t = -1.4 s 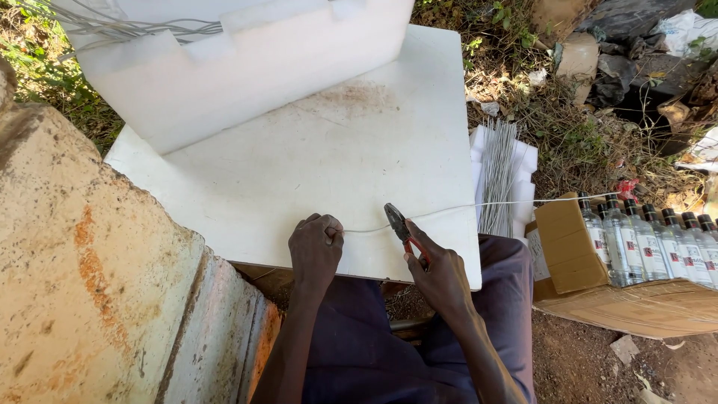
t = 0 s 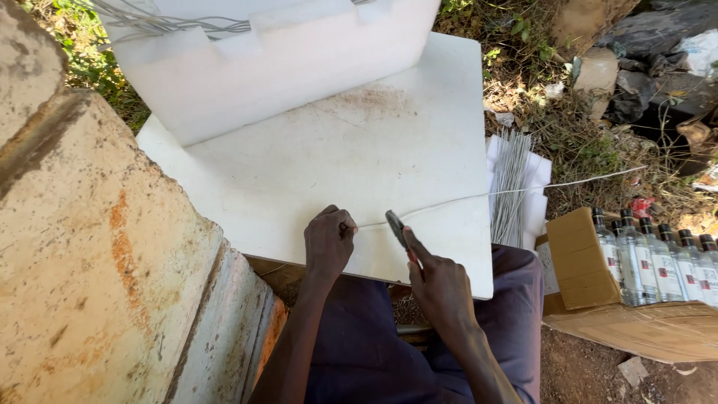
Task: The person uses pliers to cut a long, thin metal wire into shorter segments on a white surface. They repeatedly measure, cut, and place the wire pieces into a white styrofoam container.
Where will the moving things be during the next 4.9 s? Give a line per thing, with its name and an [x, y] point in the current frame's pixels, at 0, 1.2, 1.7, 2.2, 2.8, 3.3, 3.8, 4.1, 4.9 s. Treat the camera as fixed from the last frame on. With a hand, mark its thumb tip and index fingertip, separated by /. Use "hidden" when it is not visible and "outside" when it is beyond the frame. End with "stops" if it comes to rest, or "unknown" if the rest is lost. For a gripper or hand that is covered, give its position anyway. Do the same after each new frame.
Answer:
red-handled pliers: [406, 246] [399, 240] [409, 237] [404, 226] [400, 236] [399, 238] [403, 225] [404, 219] [426, 225]
long thin metal wire: [489, 194] [490, 177] [488, 180] [491, 185] [493, 189] [493, 188] [492, 186] [489, 189] [464, 177]
right hand: [414, 265]/[402, 230] [403, 258]/[394, 226] [414, 255]/[410, 217] [411, 247]/[405, 207] [405, 257]/[400, 218] [406, 258]/[401, 220] [406, 248]/[405, 210] [408, 240]/[406, 202] [427, 244]/[428, 206]

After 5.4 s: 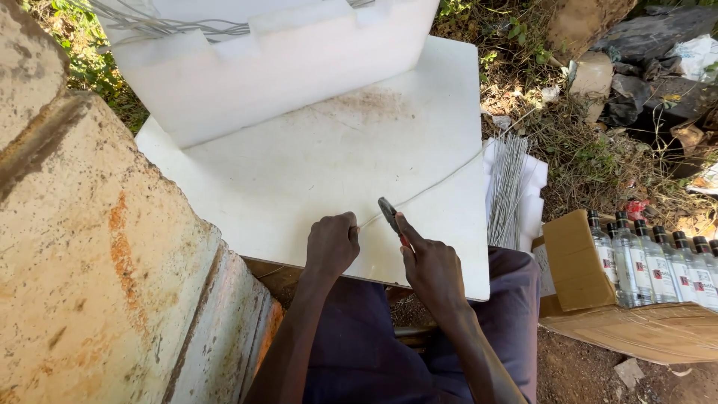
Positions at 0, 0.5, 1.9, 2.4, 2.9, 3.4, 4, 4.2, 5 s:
red-handled pliers: [399, 232] [411, 243] [429, 241] [457, 221] [466, 188] [466, 184] [452, 221] [455, 222] hidden
long thin metal wire: [453, 173] [444, 174] [467, 167] [469, 165] [474, 161] [473, 162] [469, 165] [452, 161] [450, 166]
left hand: [354, 229]/[352, 237] [354, 231]/[352, 236] [364, 233]/[373, 231] [361, 233]/[372, 229] [362, 236]/[374, 230] [361, 236]/[373, 229] [355, 226]/[362, 231] [350, 228]/[362, 238] [407, 271]/[408, 290]
right hand: [406, 249]/[396, 215] [417, 263]/[411, 227] [425, 258]/[428, 222] [454, 234]/[461, 204] [468, 203]/[471, 170] [467, 200]/[470, 166] [461, 222]/[458, 222] [461, 222]/[464, 219] [448, 164]/[439, 190]

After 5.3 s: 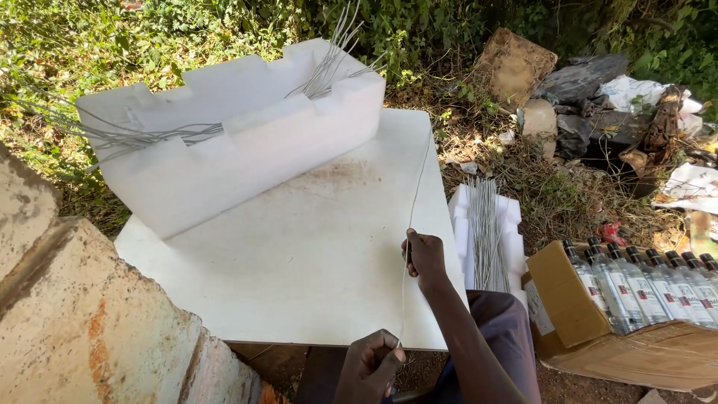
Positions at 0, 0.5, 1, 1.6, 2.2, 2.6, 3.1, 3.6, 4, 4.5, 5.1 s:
red-handled pliers: hidden [430, 277] [430, 277] [430, 277] [430, 277] [430, 277] [429, 271] [432, 275] [437, 284] [416, 263] [400, 256]
long thin metal wire: [409, 230] [424, 224] [388, 222] [374, 240] [360, 237] [354, 247] [310, 251] [289, 254] [277, 256] [291, 259] [315, 261]
left hand: [403, 349]/[401, 365] [372, 265]/[386, 274] [355, 156]/[373, 172] [343, 161]/[353, 181] [297, 178]/[308, 185] [295, 256]/[308, 266] [363, 259]/[365, 238] [333, 250]/[334, 236] [301, 257]/[306, 257] [315, 257]/[320, 259] [363, 253]/[363, 256]
right hand: [411, 230]/[406, 251] [437, 254]/[427, 262] [436, 323]/[428, 336] [424, 330]/[421, 345] [473, 330]/[468, 322] [425, 249]/[414, 250] [424, 277]/[430, 255] [427, 292]/[440, 276] [430, 296]/[441, 285] [413, 264]/[406, 253] [384, 255]/[393, 251]

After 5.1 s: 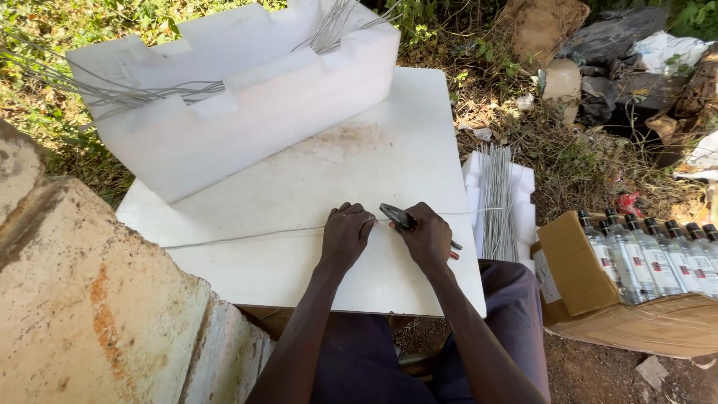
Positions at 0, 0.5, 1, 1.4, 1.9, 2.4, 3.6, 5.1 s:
red-handled pliers: [412, 224] [419, 223] [420, 224] [420, 224] [431, 235] [435, 237] [454, 251] [461, 245]
long thin metal wire: [323, 228] [322, 226] [324, 230] [323, 230] [297, 224] [299, 227] [285, 231] [288, 230]
left hand: [373, 220]/[373, 223] [378, 222]/[369, 227] [377, 222]/[369, 228] [376, 224]/[370, 228] [336, 217]/[335, 214] [383, 210]/[386, 209] [357, 220]/[358, 222] [357, 220]/[359, 222]
right hand: [394, 222]/[404, 219] [401, 224]/[412, 222] [402, 223]/[411, 225] [401, 226]/[412, 224] [417, 236]/[425, 227] [418, 240]/[428, 240] [454, 274]/[449, 231] [459, 257]/[464, 222]

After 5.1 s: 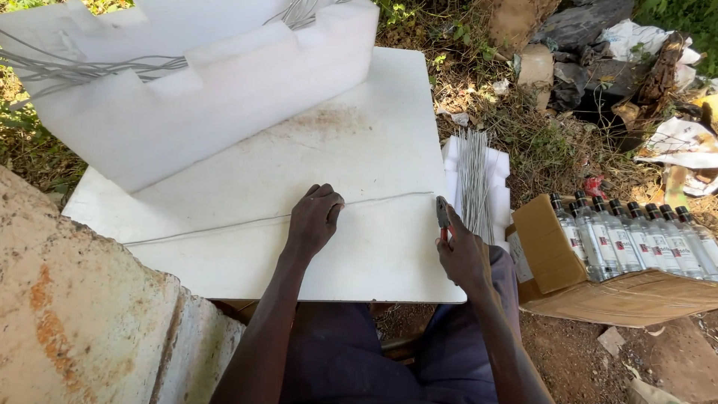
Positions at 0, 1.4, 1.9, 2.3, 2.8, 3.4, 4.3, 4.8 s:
red-handled pliers: [444, 230] [429, 217] [438, 232] [437, 233] [434, 219] [427, 199] [411, 213] [432, 228]
right hand: [442, 242]/[447, 207] [429, 227]/[423, 194] [425, 239]/[440, 216] [426, 240]/[440, 217] [424, 233]/[434, 201] [425, 212]/[428, 174] [415, 230]/[406, 197] [423, 245]/[435, 212]

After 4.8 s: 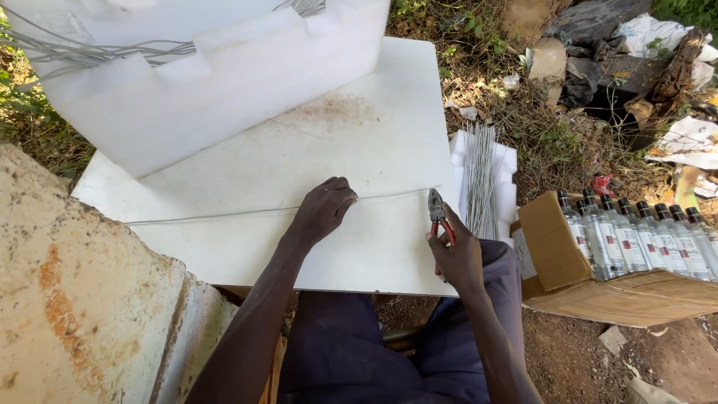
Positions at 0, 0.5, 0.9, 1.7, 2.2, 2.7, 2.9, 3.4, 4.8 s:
red-handled pliers: [440, 222] [440, 223] [437, 223] [406, 200] [426, 231] [425, 215] [416, 213] [434, 198] [437, 225]
right hand: [430, 239]/[443, 206] [431, 241]/[442, 206] [429, 241]/[440, 205] [409, 220]/[402, 179] [417, 252]/[424, 214] [423, 233]/[427, 195] [420, 227]/[412, 196] [435, 215]/[433, 179] [430, 237]/[440, 209]

